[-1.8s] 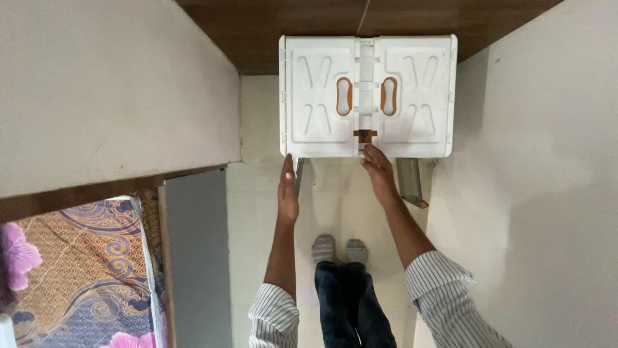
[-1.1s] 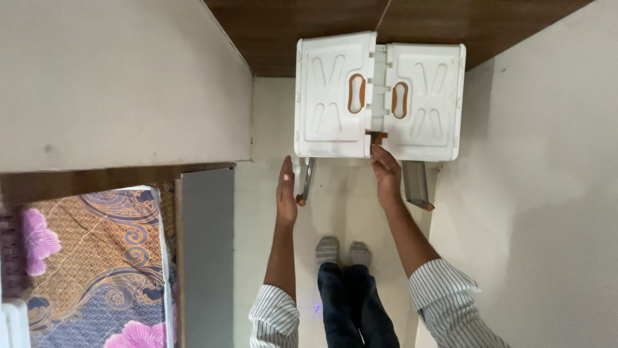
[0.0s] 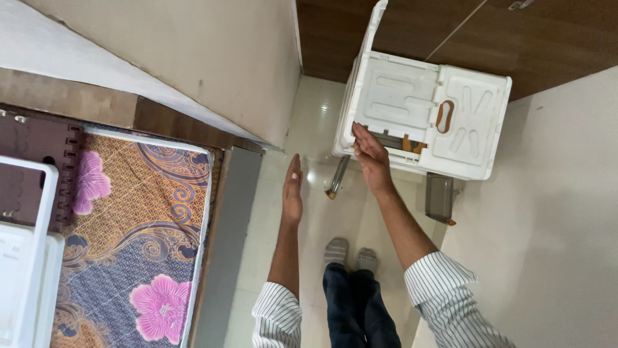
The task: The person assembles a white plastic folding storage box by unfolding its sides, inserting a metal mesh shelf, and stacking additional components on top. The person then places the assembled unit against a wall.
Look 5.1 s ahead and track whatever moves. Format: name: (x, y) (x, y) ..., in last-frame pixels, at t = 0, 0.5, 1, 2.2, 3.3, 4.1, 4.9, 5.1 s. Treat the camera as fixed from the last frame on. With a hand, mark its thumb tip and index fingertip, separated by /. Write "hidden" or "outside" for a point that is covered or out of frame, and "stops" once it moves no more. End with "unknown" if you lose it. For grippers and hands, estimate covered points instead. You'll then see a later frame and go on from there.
white plastic folding storage box: (425, 112) (430, 112) (430, 112) (364, 92) (376, 107) (366, 111) (379, 131) (379, 131)
left hand: (293, 172)/(294, 156) (309, 172)/(310, 156) (333, 172)/(332, 157) (360, 151)/(359, 140) (406, 177)/(404, 152) (484, 172)/(476, 146) (474, 181)/(469, 156) (443, 201)/(443, 171)
right hand: (358, 154)/(358, 124) (377, 161)/(379, 136) (405, 171)/(410, 149) (431, 163)/(423, 151) (505, 203)/(494, 180) (535, 210)/(524, 186) (553, 225)/(536, 199) (574, 236)/(530, 201)

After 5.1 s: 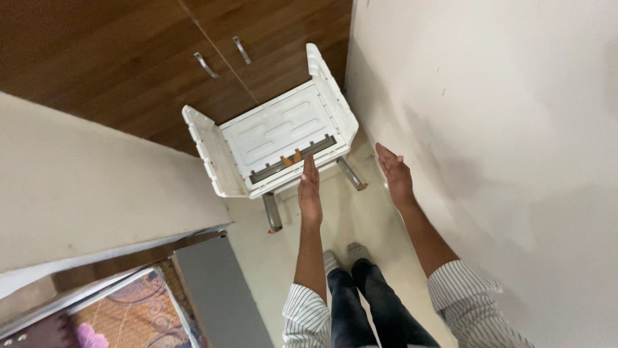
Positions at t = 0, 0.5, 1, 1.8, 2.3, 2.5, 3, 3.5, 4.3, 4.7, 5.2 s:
white plastic folding storage box: (280, 133) (280, 133) (280, 133) (280, 133) (280, 133) (280, 133) (280, 133) (286, 198) (280, 194) (271, 201) (262, 222)
left hand: (302, 175)/(307, 156) (281, 225)/(283, 206) (271, 249)/(275, 224) (256, 258)/(262, 235) (258, 241)/(267, 224) (260, 232)/(268, 218) (263, 239)/(273, 229) (264, 232)/(273, 226) (257, 231)/(267, 225) (243, 223)/(250, 216) (225, 227)/(230, 217)
right hand: (402, 155)/(380, 146) (394, 183)/(374, 174) (389, 203)/(369, 188) (357, 213)/(342, 202) (342, 203)/(329, 195) (338, 198)/(329, 192) (332, 209)/(321, 208) (330, 209)/(321, 209) (333, 200)/(325, 202) (317, 198)/(312, 190) (301, 191)/(298, 178)

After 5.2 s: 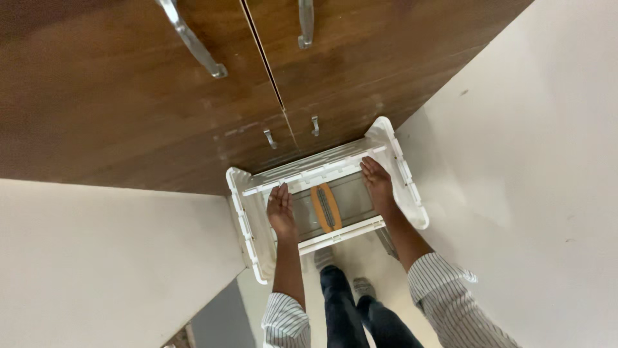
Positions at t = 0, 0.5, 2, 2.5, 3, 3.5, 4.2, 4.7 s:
white plastic folding storage box: (323, 196) (329, 201) (345, 246) (319, 226) (333, 142) (333, 142) (357, 150) (358, 157)
left hand: (270, 197)/(276, 187) (262, 192)/(264, 181) (318, 172)/(314, 155) (315, 174)/(307, 158) (319, 161)/(312, 147) (323, 162)/(316, 148) (330, 170)/(322, 156) (331, 167)/(323, 152)
right hand: (370, 175)/(368, 159) (354, 160)/(353, 140) (366, 169)/(367, 149) (360, 161)/(361, 141) (362, 149)/(360, 130) (357, 150)/(357, 132) stops

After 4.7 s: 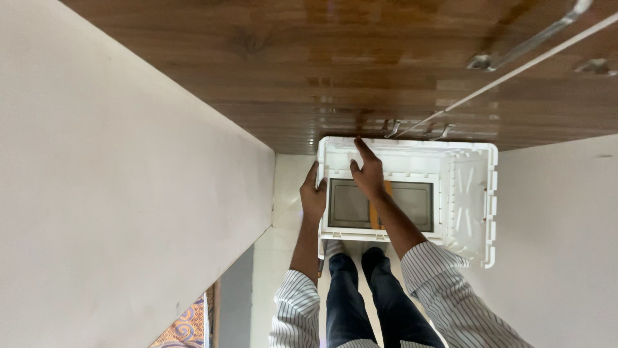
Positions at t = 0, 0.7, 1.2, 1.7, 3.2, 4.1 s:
white plastic folding storage box: (402, 199) (366, 200) (366, 200) (357, 206) (418, 194) (472, 179)
left hand: (324, 178)/(317, 160) (319, 178)/(324, 169) (309, 187)/(312, 182) (326, 206)/(321, 196) (339, 215)/(339, 201) (347, 215)/(347, 208)
right hand: (353, 160)/(357, 138) (361, 178)/(366, 160) (354, 185)/(357, 169) (347, 202)/(344, 192) (369, 205)/(369, 195) (381, 210)/(380, 202)

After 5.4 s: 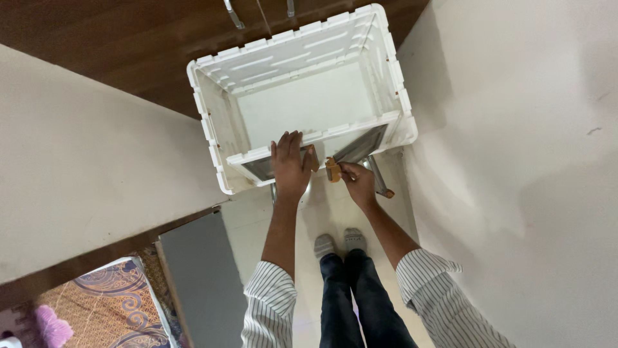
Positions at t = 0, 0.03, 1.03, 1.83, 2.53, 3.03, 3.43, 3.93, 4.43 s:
white plastic folding storage box: (302, 102) (302, 100) (277, 100) (274, 96) (296, 102) (335, 88) (360, 83) stops
left hand: (307, 151)/(299, 133) (307, 150)/(299, 133) (323, 144)/(320, 140) (324, 145)/(320, 140) (288, 162)/(286, 149) (260, 173)/(255, 157) (266, 170)/(256, 155) stops
right hand: (340, 173)/(339, 163) (341, 172)/(339, 163) (389, 133)/(391, 120) (389, 129)/(388, 111) (344, 144)/(337, 135) (318, 155)/(311, 147) (308, 161)/(302, 154) (303, 158)/(298, 152) (300, 159)/(294, 153)

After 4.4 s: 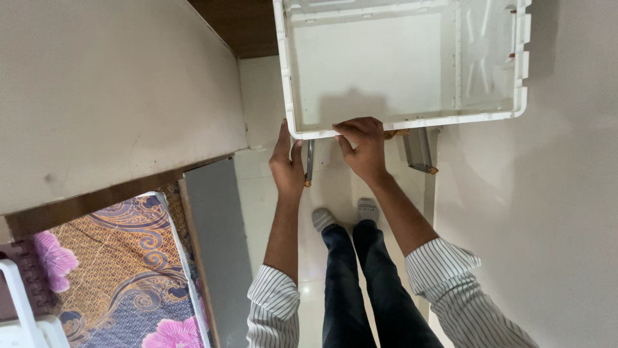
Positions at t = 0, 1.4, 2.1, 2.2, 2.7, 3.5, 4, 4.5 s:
white plastic folding storage box: (396, 54) (346, 129) stops
left hand: (297, 141)/(285, 121) (207, 273)/(212, 236) outside outside outside outside outside outside
right hand: (339, 135)/(335, 128) (378, 177)/(377, 158) (362, 296)/(344, 268) (362, 315)/(336, 285) outside/(284, 342) outside outside outside

